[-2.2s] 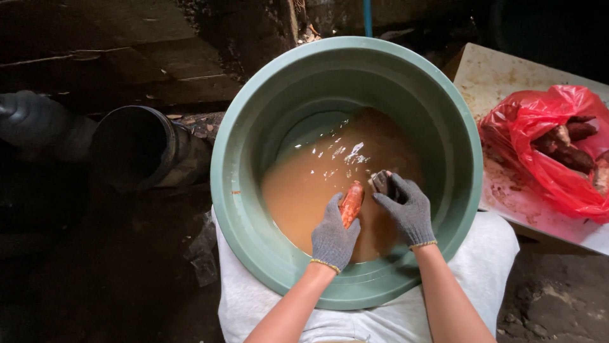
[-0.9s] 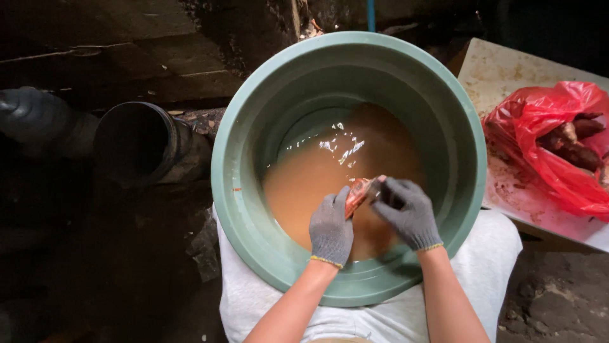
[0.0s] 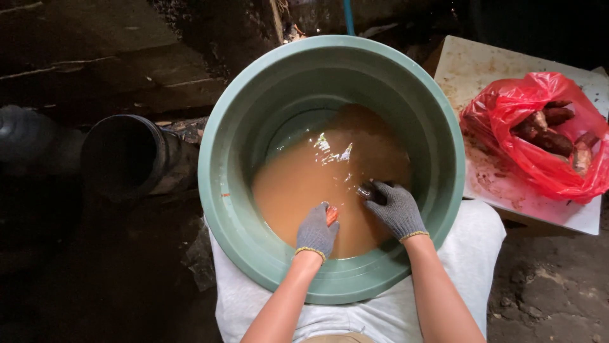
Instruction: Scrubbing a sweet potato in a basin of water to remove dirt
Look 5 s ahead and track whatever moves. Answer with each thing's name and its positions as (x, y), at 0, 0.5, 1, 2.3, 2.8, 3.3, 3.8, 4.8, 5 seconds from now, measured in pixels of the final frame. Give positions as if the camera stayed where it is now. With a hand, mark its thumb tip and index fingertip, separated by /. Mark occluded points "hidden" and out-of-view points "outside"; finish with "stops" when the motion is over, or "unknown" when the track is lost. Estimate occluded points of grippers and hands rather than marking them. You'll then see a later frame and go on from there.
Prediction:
orange-red sweet potato: (331, 215) (343, 211) (335, 217) (335, 215) (336, 219) (341, 213) (346, 212) (335, 216) (336, 218)
small dark scrub brush: (371, 192) (364, 193) (353, 212) (362, 198) (363, 197) (360, 202) (374, 186) (356, 204) (354, 212)
left hand: (337, 226)/(327, 206) (338, 220)/(330, 213) (335, 238)/(335, 215) (335, 237)/(330, 216) (336, 241)/(332, 219) (344, 236)/(338, 212) (345, 235)/(342, 214) (337, 238)/(328, 214) (339, 240)/(333, 216)
right hand: (365, 204)/(372, 184) (357, 210)/(365, 186) (352, 229)/(351, 202) (362, 217)/(367, 188) (357, 214)/(367, 183) (359, 217)/(360, 187) (372, 201)/(381, 175) (351, 221)/(353, 191) (352, 230)/(350, 201)

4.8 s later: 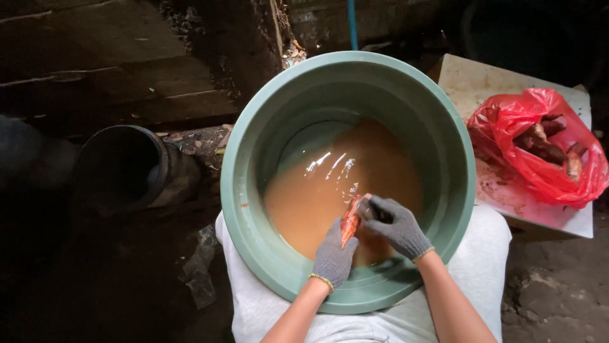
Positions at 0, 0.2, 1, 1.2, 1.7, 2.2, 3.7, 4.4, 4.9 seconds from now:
small dark scrub brush: (371, 210) (370, 217) (370, 216) (370, 214) (366, 214) (372, 211) (387, 194) (374, 202) (370, 217)
left hand: (353, 243)/(341, 220) (355, 244)/(348, 221) (364, 235)/(345, 212) (363, 238)/(345, 215) (352, 240)/(340, 217) (351, 241)/(339, 217) (358, 242)/(346, 211) (346, 237)/(346, 223) (348, 237)/(350, 225)
right hand: (367, 226)/(368, 197) (368, 234)/(364, 207) (368, 234)/(367, 205) (367, 232)/(367, 203) (362, 231)/(366, 201) (365, 223)/(374, 197) (381, 207)/(396, 186) (374, 215)/(380, 191) (369, 235)/(367, 206)

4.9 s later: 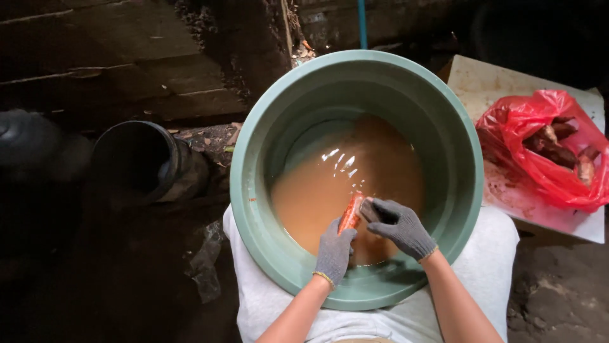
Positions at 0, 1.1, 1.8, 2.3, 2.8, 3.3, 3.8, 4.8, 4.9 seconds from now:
orange-red sweet potato: (350, 215) (356, 215) (351, 217) (351, 214) (358, 212) (363, 210) (354, 212) stops
small dark scrub brush: (372, 212) (370, 222) (376, 202) (366, 216) (378, 201) (391, 195) (368, 219) (382, 200) (379, 202)
left hand: (350, 232)/(353, 221) (364, 233)/(353, 215) (351, 237)/(345, 218) (355, 236)/(345, 212) (362, 231)/(354, 210) (363, 232)/(354, 208) (356, 236)/(343, 211) stops
right hand: (371, 231)/(369, 202) (366, 243)/(363, 212) (371, 216)/(376, 192) (367, 236)/(365, 207) (376, 216)/(378, 188) (386, 205)/(392, 187) (370, 239)/(365, 212) (375, 217)/(379, 192) (376, 217)/(380, 191)

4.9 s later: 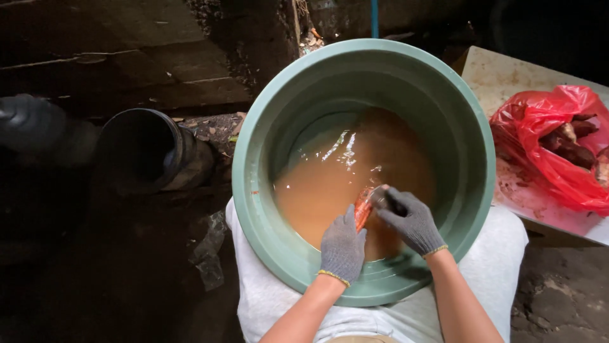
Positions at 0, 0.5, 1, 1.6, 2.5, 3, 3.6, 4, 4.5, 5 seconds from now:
small dark scrub brush: (384, 199) (384, 204) (388, 198) (395, 195) (384, 204) (386, 197) (398, 191) (396, 191) (382, 210) (380, 211)
right hand: (381, 214)/(386, 188) (380, 221)/(383, 192) (387, 212)/(389, 185) (391, 207)/(399, 185) (382, 224)/(380, 193) (383, 214)/(390, 187) (395, 206)/(402, 181) (395, 205)/(398, 181) (381, 229)/(374, 195) (377, 231)/(375, 200)

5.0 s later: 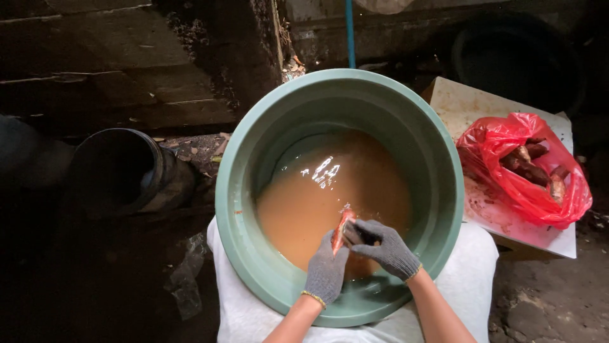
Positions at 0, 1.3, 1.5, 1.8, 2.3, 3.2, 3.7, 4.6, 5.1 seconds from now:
orange-red sweet potato: (341, 231) (352, 226) (341, 216) (338, 207) (324, 214) (332, 214) (339, 213) (357, 214) (343, 228)
small dark scrub brush: (358, 233) (378, 211) (373, 214) (380, 210) (377, 207) (376, 207) (377, 209) (380, 210) (373, 212)
left hand: (343, 252)/(337, 234) (340, 240)/(344, 231) (339, 229)/(329, 207) (331, 217)/(328, 200) (331, 215)/(318, 219) (335, 216)/(323, 216) (336, 214)/(324, 213) (338, 224)/(335, 226) (350, 249)/(341, 247)
right hand: (355, 253)/(353, 223) (368, 225)/(383, 204) (365, 226)/(380, 208) (368, 222)/(383, 210) (367, 216)/(379, 208) (366, 217)/(379, 209) (367, 216)/(379, 213) (379, 209)/(373, 204) (376, 218)/(378, 202)

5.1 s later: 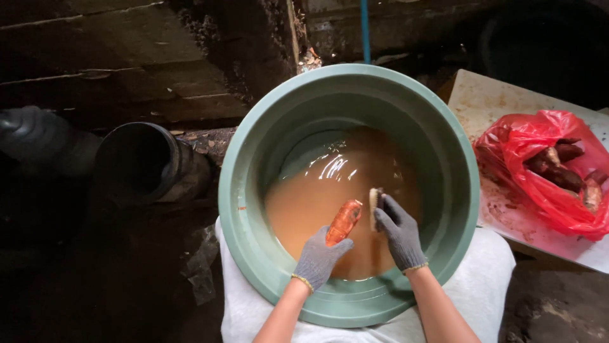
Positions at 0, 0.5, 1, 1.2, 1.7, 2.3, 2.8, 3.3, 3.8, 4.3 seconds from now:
orange-red sweet potato: (344, 223) (334, 222) (340, 227) (341, 232) (342, 229) (339, 228) (341, 225) (328, 218) (324, 210) (331, 220)
small dark scrub brush: (377, 208) (345, 233) (355, 210) (349, 225) (353, 224) (348, 227) (335, 248) (359, 230) (370, 226) (340, 232)
left hand: (349, 245)/(341, 242) (338, 243)/(329, 233) (338, 249)/(330, 232) (342, 248)/(333, 238) (343, 250)/(334, 228) (342, 251)/(332, 223) (338, 246)/(331, 220) (337, 240)/(323, 213) (328, 234)/(323, 216) (333, 242)/(323, 218)
right hand: (379, 214)/(383, 197) (345, 252)/(342, 217) (356, 229)/(354, 205) (346, 242)/(352, 216) (348, 243)/(354, 219) (336, 239)/(349, 222) (326, 262)/(338, 240) (352, 243)/(363, 226) (356, 240)/(376, 221) (337, 252)/(345, 223)

